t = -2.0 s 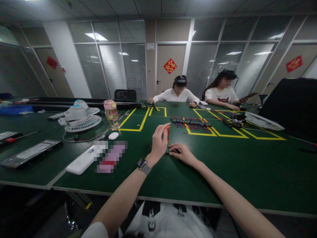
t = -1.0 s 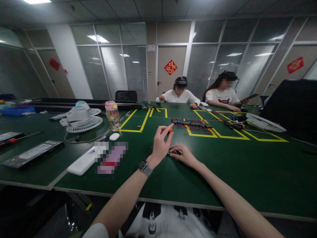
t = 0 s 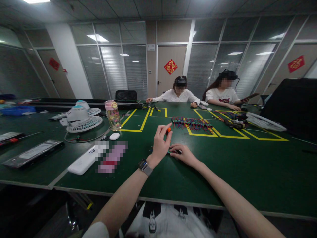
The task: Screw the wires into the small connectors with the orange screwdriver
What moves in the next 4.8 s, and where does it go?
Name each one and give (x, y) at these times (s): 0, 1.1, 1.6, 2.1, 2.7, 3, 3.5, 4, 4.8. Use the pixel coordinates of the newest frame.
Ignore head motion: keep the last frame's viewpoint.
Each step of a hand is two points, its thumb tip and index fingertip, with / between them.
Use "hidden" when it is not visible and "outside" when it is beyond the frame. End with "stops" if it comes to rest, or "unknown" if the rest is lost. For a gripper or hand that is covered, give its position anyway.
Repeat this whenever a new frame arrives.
left hand: (171, 132)/(172, 124) (169, 132)/(172, 125) (169, 132)/(172, 125) (170, 132)/(172, 125) (169, 132)/(172, 125) (175, 134)/(174, 127) (167, 129)/(170, 125) stops

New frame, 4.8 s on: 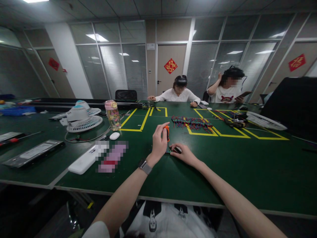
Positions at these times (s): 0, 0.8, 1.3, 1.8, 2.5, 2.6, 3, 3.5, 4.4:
left hand: (166, 129)/(170, 124) (167, 129)/(172, 124) (169, 130)/(172, 125) (167, 130)/(171, 124) (168, 131)/(172, 124) (170, 131)/(173, 126) (171, 132)/(173, 126) (171, 132)/(174, 125) (168, 131)/(172, 125)

